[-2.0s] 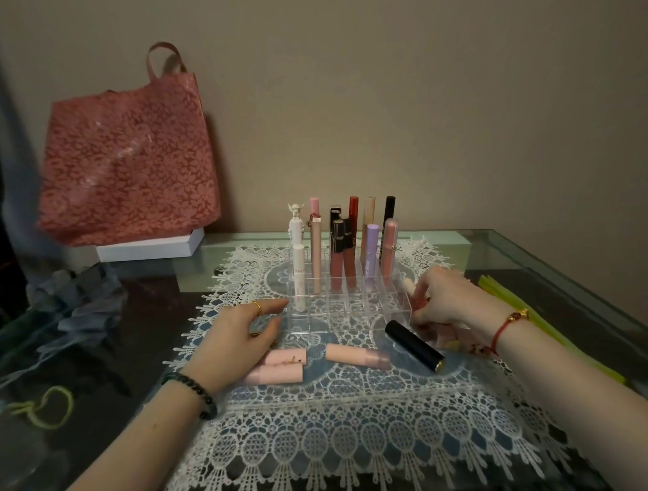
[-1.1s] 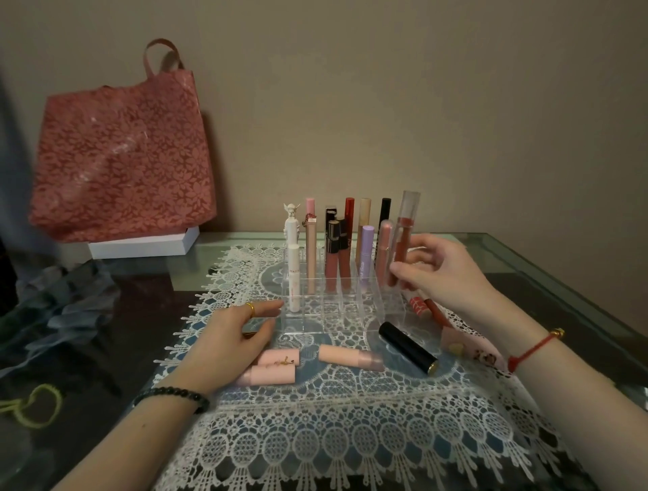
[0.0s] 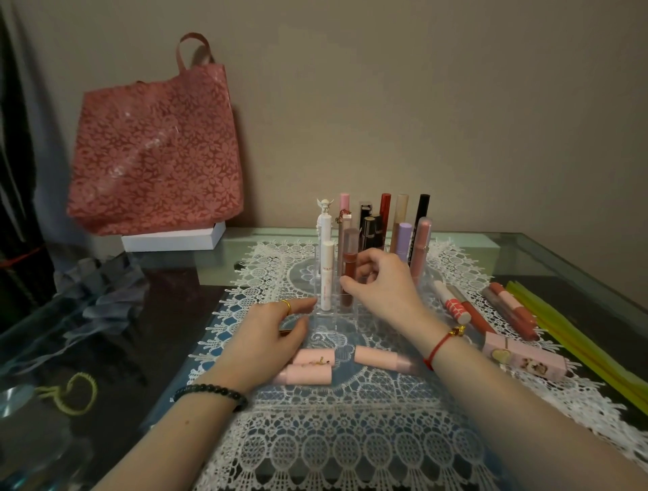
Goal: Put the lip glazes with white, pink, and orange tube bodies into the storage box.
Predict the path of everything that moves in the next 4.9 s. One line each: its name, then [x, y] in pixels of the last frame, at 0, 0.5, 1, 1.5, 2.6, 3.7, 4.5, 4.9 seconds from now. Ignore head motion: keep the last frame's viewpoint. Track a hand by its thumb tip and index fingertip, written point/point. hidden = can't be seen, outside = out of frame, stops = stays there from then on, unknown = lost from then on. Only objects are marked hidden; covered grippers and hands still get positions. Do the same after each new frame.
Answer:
orange lip glaze with silver cap: [472, 311] [472, 311] [472, 311] [475, 312] [453, 234] [367, 270] stops
right hand: [336, 277]/[344, 263] [340, 277]/[345, 258] [444, 260]/[441, 248] [468, 306]/[469, 291] [444, 248]/[440, 224] [361, 270]/[364, 252] [385, 271]/[388, 246] [473, 264]/[479, 245]

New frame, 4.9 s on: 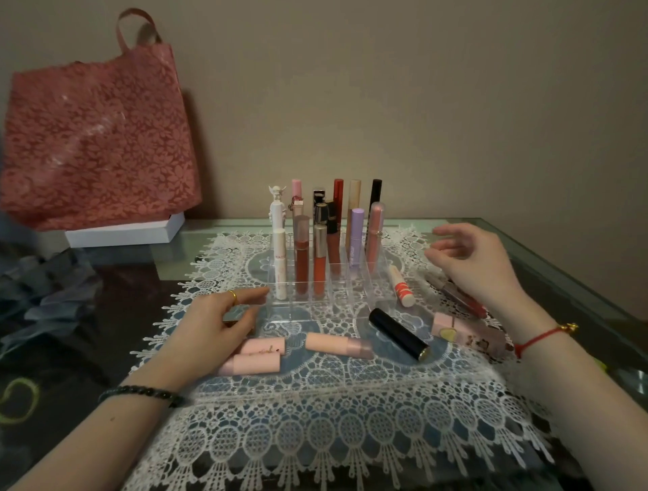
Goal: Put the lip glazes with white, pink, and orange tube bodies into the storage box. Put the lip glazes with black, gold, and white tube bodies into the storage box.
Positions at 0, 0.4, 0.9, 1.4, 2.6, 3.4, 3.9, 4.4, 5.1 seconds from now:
slim dusty-pink lip glaze: [459, 296] [450, 290] [444, 290] [447, 259] [341, 261] stops
gold-capped lip glaze: hidden hidden hidden hidden hidden hidden [225, 330] [225, 330] [249, 325]
left hand: [256, 309]/[273, 287] [257, 310]/[275, 289] [258, 309]/[277, 289] [258, 311]/[275, 289] [259, 307]/[274, 282] [259, 306]/[275, 283] [222, 279]/[231, 260] [204, 323]/[209, 301] [229, 337]/[243, 318]
right hand: [424, 247]/[429, 228] [439, 281]/[447, 268] [439, 288]/[446, 296] [441, 254]/[443, 248] [338, 256]/[342, 245] [339, 255]/[345, 237] [345, 241]/[346, 218] [273, 329]/[261, 299] [281, 334]/[271, 318]

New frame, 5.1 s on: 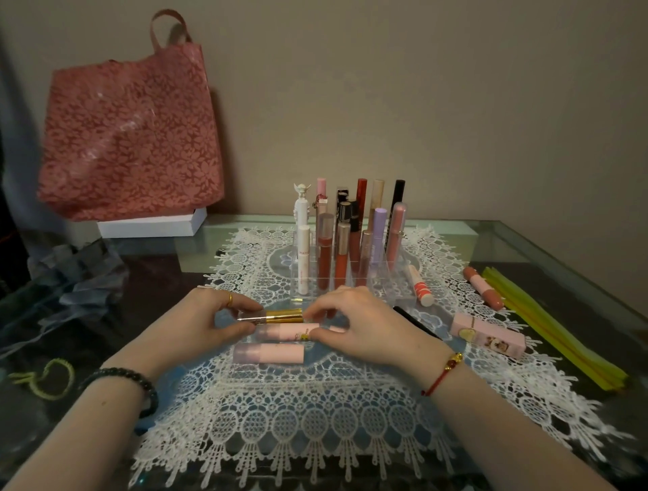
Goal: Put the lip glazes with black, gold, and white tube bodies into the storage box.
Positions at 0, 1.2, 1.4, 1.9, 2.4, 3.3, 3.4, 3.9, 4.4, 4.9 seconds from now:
rounded orange lip glaze with pink band: [483, 288] [481, 277] [484, 244] [412, 222] [387, 255] [381, 262] stops
gold-capped lip glaze: [273, 317] [287, 316] stops
left hand: [254, 328]/[268, 310] [265, 308]/[278, 299] [267, 305]/[280, 290] [273, 308]/[288, 282] [276, 305]/[295, 285] stops
right hand: [304, 327]/[294, 312] [472, 279]/[482, 276] [473, 246]/[481, 231] [402, 219]/[407, 204] [378, 255]/[381, 238] [374, 259]/[378, 237] [375, 259]/[377, 237] [390, 248]/[397, 222] [421, 315]/[414, 279] [418, 340]/[405, 316]

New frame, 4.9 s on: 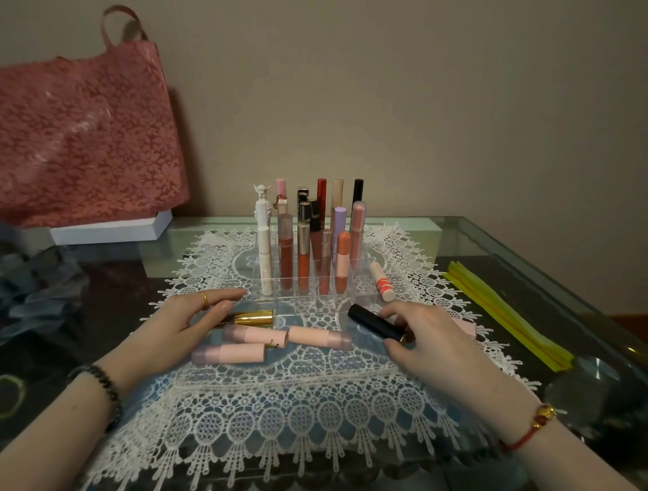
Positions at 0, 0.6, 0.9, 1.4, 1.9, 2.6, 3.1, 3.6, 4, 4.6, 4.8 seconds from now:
black lip glaze tube with gold end: [378, 324] [378, 248] [375, 236] [370, 249] [396, 209] [359, 230] [382, 235] [364, 256] [362, 262] stops
left hand: [230, 307]/[251, 289] [231, 307]/[252, 291] [232, 307]/[251, 290] [233, 306]/[253, 291] [221, 268]/[238, 250] [369, 215]/[371, 192] [272, 213]/[275, 201] [254, 272]/[254, 261] [254, 278]/[255, 265] [251, 290]/[253, 273] [234, 301]/[240, 284]
right hand: [377, 334]/[364, 312] [385, 239]/[385, 222] [378, 223]/[384, 205] [371, 234]/[374, 218] [407, 223]/[392, 218] [355, 246]/[359, 224] [374, 236]/[386, 218] [357, 253]/[366, 240] [353, 261]/[364, 245] [367, 241]/[375, 221] [335, 232]/[336, 212]

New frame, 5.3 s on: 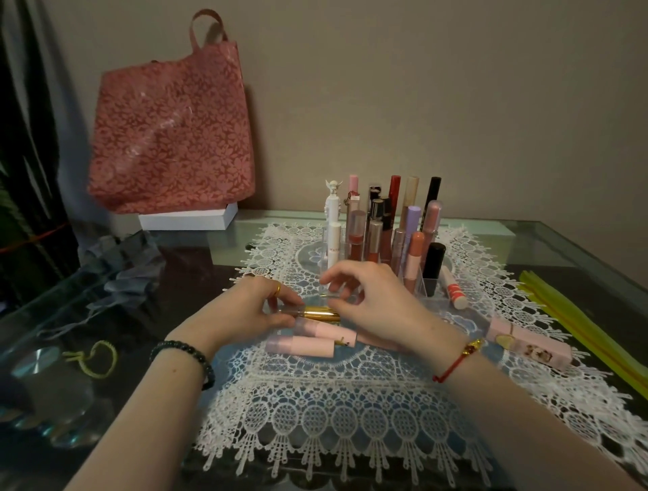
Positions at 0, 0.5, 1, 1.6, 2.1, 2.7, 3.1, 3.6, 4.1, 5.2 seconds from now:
gold-capped lip glaze: [313, 313] [313, 258] [335, 249] [333, 264] [331, 274] stops
white lip glaze with red-patterned cap: [454, 288] [454, 288] [454, 288] [454, 288] [454, 288] [454, 288] [454, 288] [450, 284] [477, 256] [358, 269]
left hand: [296, 322]/[308, 306] [300, 273]/[308, 255] [333, 277]/[337, 254] [326, 275]/[335, 253] [326, 275]/[333, 257] [322, 275]/[323, 257] [331, 295]/[327, 266] [335, 309]/[327, 266] [332, 305]/[326, 267] [330, 302]/[321, 266]
right hand: [324, 297]/[313, 279] [332, 273]/[339, 243] [329, 252]/[338, 231] [327, 269]/[332, 248] [324, 277]/[328, 255] [368, 242]/[373, 215] [461, 262]/[462, 247] [442, 286]/[449, 272] [476, 244]/[482, 230] [355, 255]/[360, 231]

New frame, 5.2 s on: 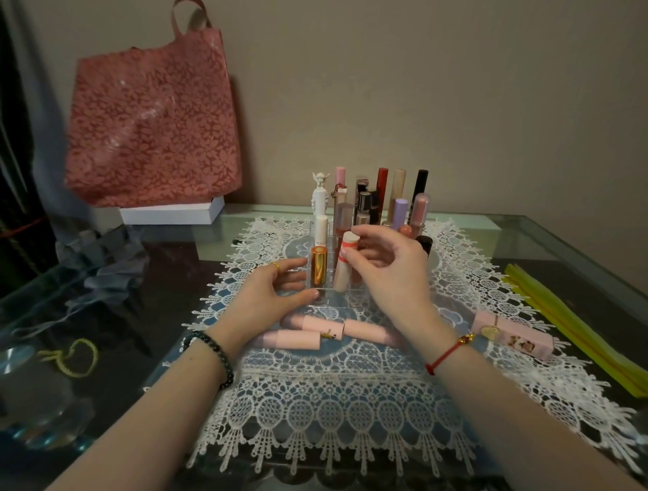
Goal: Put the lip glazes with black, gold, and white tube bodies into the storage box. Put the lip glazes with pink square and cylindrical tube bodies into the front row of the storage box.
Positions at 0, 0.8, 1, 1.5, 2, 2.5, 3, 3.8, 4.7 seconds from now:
white lip glaze with red-patterned cap: [345, 262] [341, 274] stops
pink square lip glaze with cartoon print: [512, 336] [512, 336] [512, 336] [512, 336] [529, 335] [531, 336] [503, 266] [368, 263] [362, 277]
right hand: [342, 248]/[347, 224] [336, 261]/[340, 238] [336, 264]/[339, 241] [406, 223]/[413, 189] [511, 343]/[506, 298] [514, 349]/[511, 322] [477, 262]/[483, 229] [365, 255]/[362, 226] [364, 263]/[359, 239]

